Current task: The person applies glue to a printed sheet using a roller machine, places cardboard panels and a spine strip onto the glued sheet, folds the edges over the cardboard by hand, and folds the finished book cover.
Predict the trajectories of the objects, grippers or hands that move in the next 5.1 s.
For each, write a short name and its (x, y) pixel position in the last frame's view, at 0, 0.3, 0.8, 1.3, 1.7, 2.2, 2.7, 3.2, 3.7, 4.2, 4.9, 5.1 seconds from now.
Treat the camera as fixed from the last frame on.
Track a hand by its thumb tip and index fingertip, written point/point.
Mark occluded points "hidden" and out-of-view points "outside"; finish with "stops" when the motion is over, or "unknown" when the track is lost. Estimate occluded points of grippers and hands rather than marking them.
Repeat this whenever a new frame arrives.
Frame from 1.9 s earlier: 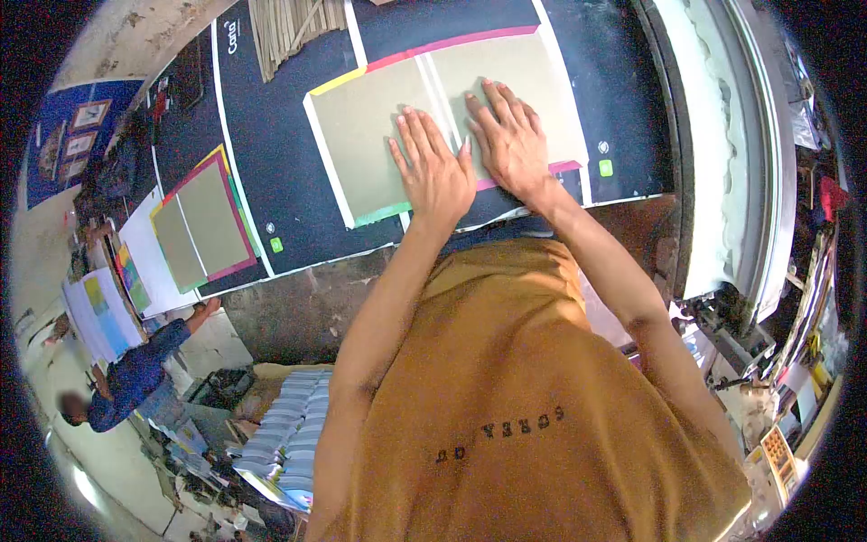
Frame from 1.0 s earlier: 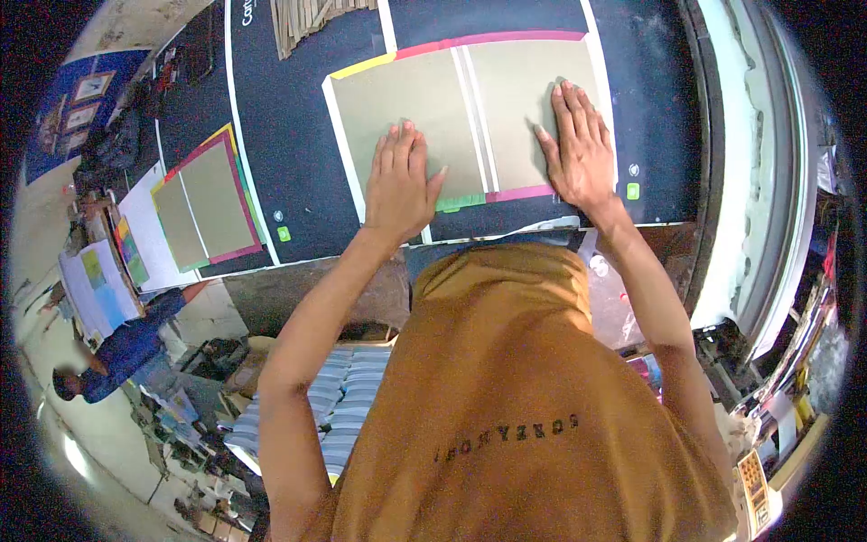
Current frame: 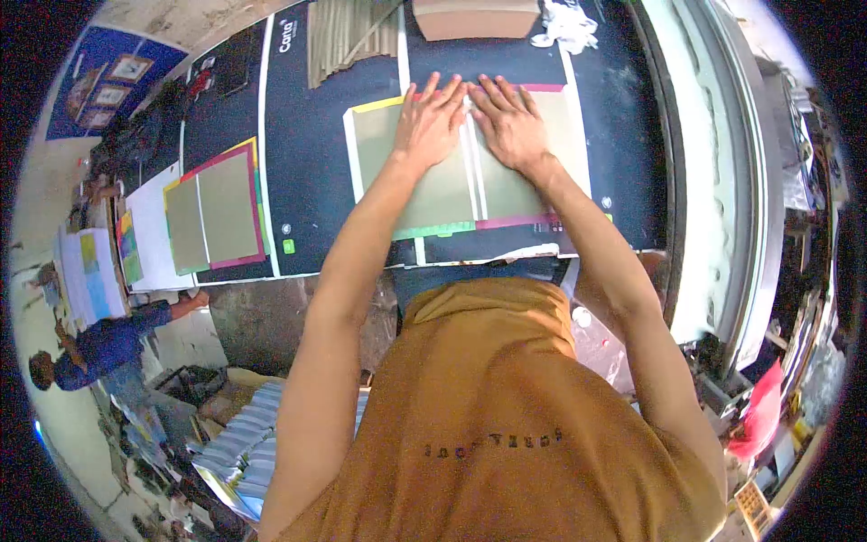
colorful printed hardback book cover: (471, 156) (471, 160) (476, 190) (470, 196) (476, 187) (482, 180) (482, 182) (485, 188) stops
left hand: (463, 113)/(462, 87) (394, 131)/(375, 100) (268, 282)/(264, 270) (407, 205)/(356, 202) (396, 205)/(357, 193) (355, 197)/(353, 201) (358, 195)/(352, 199) (342, 203)/(357, 185) (365, 172)/(371, 175) (447, 139)/(401, 117) (434, 170)/(387, 146) (429, 180)/(383, 159)
right hand: (477, 116)/(473, 85) (471, 121)/(474, 84) (473, 135)/(499, 93) (407, 117)/(418, 68) (415, 112)/(415, 73) (429, 93)/(421, 77) (416, 100)/(417, 71) (420, 106)/(425, 73) (422, 110)/(416, 71) (425, 118)/(406, 92) (428, 115)/(407, 89) (423, 122)/(403, 91)

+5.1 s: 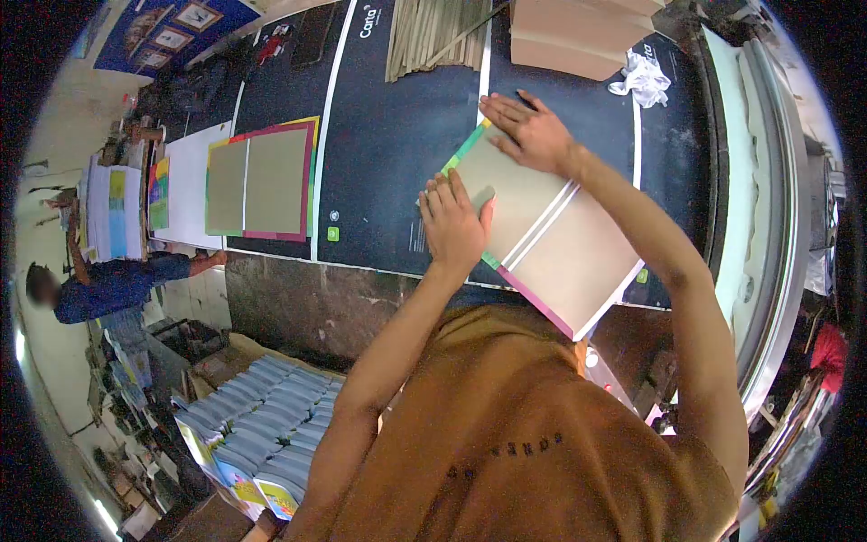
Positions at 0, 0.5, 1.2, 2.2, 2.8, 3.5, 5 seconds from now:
colorful printed hardback book cover: (540, 225) (541, 223) (544, 226) (537, 219) (546, 218) (543, 218) (556, 240)
left hand: (489, 201)/(450, 171) (427, 116)/(413, 111) (519, 134)/(507, 106) (490, 156)/(443, 133) (460, 137)/(446, 130) (451, 128)/(443, 126) (550, 172)/(527, 135)
right hand: (494, 143)/(482, 108) (479, 172)/(473, 142) (512, 277)/(551, 241) (551, 138)/(590, 107) (570, 132)/(583, 111) (574, 128)/(584, 110) (558, 144)/(563, 115)

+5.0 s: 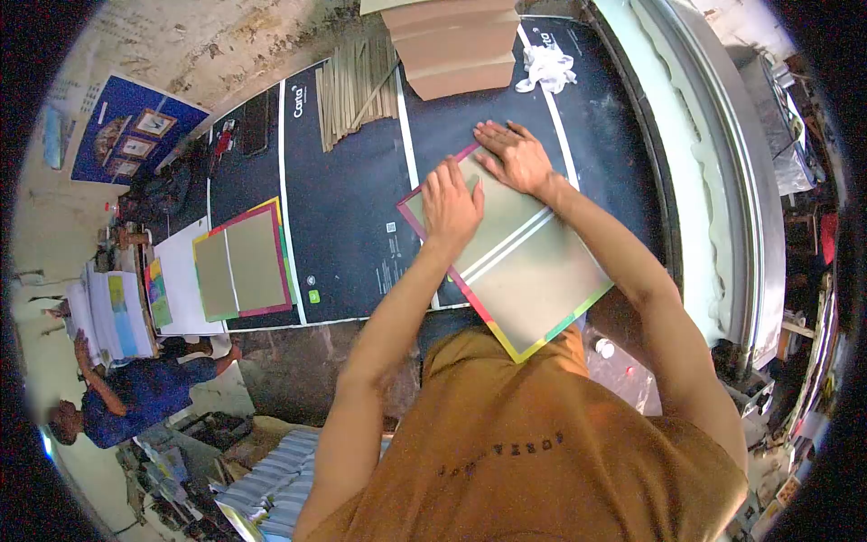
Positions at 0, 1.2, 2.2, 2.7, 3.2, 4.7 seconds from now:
colorful printed hardback book cover: (508, 245) (498, 253) (509, 244) (488, 166) (467, 232) (474, 230)
left hand: (481, 186)/(451, 161) (438, 112)/(412, 98) (430, 155)/(415, 137) (353, 181)/(359, 167) (421, 257)/(397, 229) (509, 249)/(471, 217)
right hand: (482, 159)/(480, 130) (472, 174)/(478, 153) (599, 297)/(604, 300) (605, 234)/(599, 233) (484, 217)/(488, 181) (564, 285)/(570, 278)

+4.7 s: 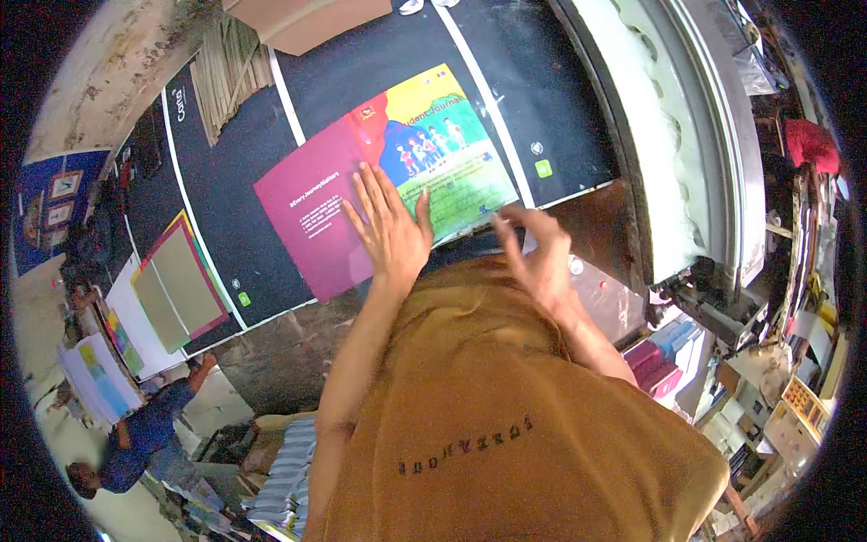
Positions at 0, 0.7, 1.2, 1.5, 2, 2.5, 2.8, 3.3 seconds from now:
colorful printed hardback book cover: (378, 183) (375, 186) (397, 202) (386, 224) (388, 229) (384, 235) (387, 231) (393, 228)
left hand: (424, 194)/(371, 169) (425, 200)/(363, 172) (287, 266)/(304, 213) (303, 270)/(329, 229) (307, 263)/(320, 229) (245, 221)/(272, 193) (252, 198)/(275, 179) (275, 170)/(293, 190)
right hand: (495, 225)/(501, 214) (467, 127)/(484, 137) (482, 148)/(474, 174) (464, 176)/(456, 198) (463, 188)/(456, 197) (470, 197)/(453, 186) (471, 204)/(456, 193) (451, 199)/(440, 192)

